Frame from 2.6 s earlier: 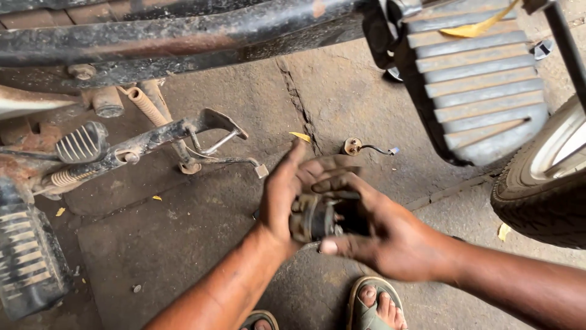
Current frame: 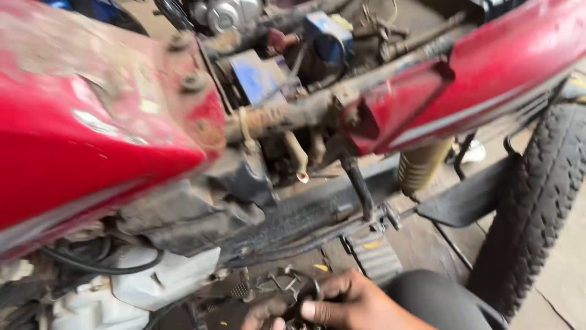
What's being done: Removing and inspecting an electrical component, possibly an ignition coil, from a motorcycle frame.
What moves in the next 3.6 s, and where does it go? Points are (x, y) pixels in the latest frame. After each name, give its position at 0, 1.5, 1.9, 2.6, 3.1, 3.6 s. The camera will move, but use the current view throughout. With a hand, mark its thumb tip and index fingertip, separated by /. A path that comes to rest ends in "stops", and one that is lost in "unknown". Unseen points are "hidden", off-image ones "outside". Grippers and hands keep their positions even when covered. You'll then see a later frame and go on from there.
black cylindrical starter relay with wire: (298, 321) (310, 321) (312, 317) (305, 307) (316, 309) (322, 307)
left hand: (273, 316)/(284, 305) (316, 320)/(306, 309) (336, 310)/(305, 299) (328, 303)/(300, 293) (346, 303)/(303, 299) (196, 274)/(208, 279)
right hand: (307, 310)/(311, 318) (325, 324)/(306, 291) (321, 322)/(309, 296) outside/(308, 293) outside/(316, 307) outside/(319, 294)

